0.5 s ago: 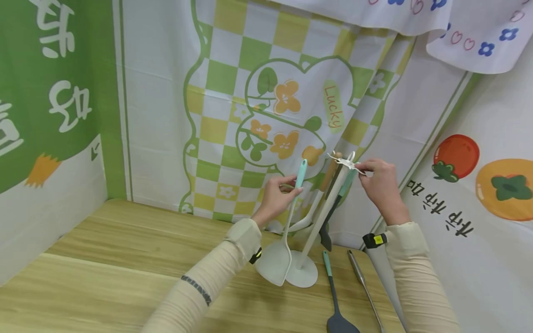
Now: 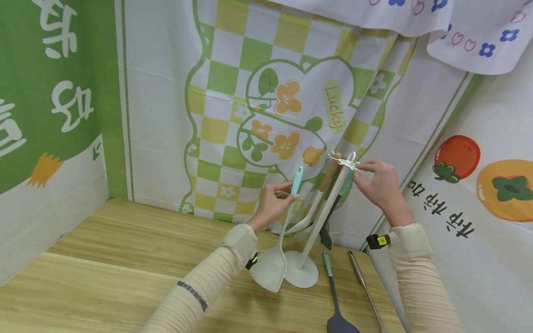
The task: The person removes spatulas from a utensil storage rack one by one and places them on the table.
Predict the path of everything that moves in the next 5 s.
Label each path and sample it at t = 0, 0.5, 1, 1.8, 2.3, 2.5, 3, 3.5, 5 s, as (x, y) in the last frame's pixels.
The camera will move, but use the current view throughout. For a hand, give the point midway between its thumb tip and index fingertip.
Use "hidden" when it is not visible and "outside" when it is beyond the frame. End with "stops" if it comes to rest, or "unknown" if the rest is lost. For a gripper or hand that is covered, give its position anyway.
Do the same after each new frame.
pale spatula with mint handle: (283, 233) (277, 242) (275, 247) (271, 257) (270, 262) (268, 264) (267, 267) (266, 268) (262, 273)
left hand: (290, 190) (286, 196) (281, 202) (277, 211) (274, 216) (273, 219) (271, 223) (269, 227) (260, 237)

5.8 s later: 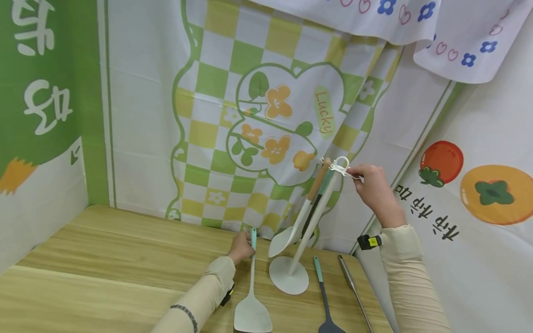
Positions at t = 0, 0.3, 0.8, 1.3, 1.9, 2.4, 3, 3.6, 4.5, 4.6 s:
white spatula with wooden handle: (303, 209) (303, 209) (303, 209) (303, 209) (303, 209) (303, 209) (303, 209) (305, 211) (302, 222) (301, 220)
left hand: (246, 247) (246, 248) (245, 250) (245, 250) (245, 244) (259, 221) (299, 190) (308, 183) stops

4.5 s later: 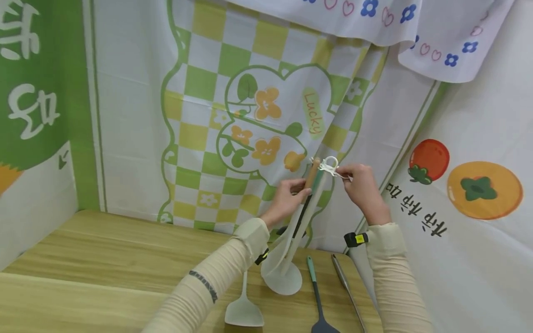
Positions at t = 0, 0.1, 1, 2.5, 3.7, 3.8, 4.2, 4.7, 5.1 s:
white spatula with wooden handle: (293, 222) (292, 220) (286, 215) (272, 217) (253, 220) (252, 222) (247, 225) (239, 230) (234, 234)
left hand: (302, 185) (302, 185) (295, 178) (282, 176) (259, 180) (258, 180) (254, 182) (247, 184) (241, 187)

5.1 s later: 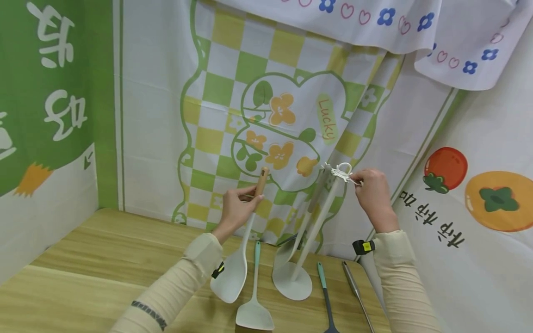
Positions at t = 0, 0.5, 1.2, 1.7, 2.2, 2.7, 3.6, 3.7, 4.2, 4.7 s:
white spatula with wooden handle: (247, 237) (242, 242) (235, 248) (233, 254) (232, 256) (230, 259) (229, 265) (229, 266) (228, 267) (226, 271)
left hand: (254, 191) (250, 194) (244, 199) (241, 205) (239, 208) (237, 212) (234, 220) (234, 221) (231, 225) (229, 229)

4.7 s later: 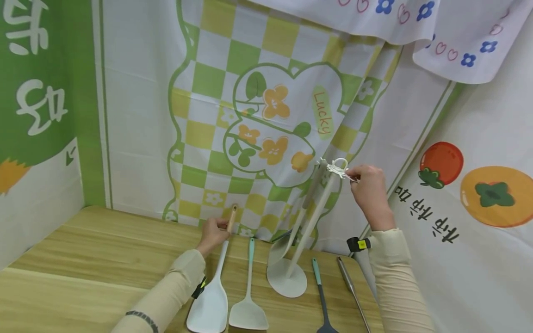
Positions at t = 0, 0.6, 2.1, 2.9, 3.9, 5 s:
white spatula with wooden handle: (219, 269) (219, 274) (216, 278) (216, 281) (218, 285) outside
left hand: (222, 227) (221, 232) (217, 246) (215, 251) (217, 251) (257, 212)

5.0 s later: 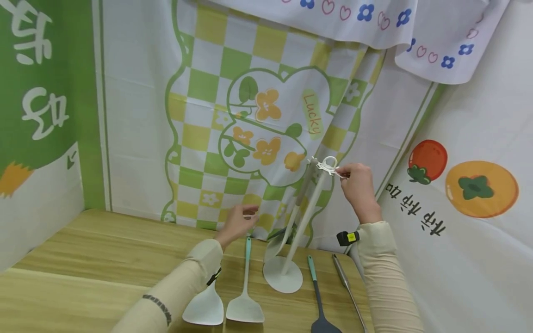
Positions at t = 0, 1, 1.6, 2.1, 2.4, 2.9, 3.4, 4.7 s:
beige spatula with gray handle: (292, 215) (295, 217) (292, 222) (283, 219) (278, 218) (268, 222) (258, 225) (230, 221)
left hand: (252, 210) (296, 190) (297, 190) (291, 187) (283, 184) (274, 185) (264, 186) (236, 178)

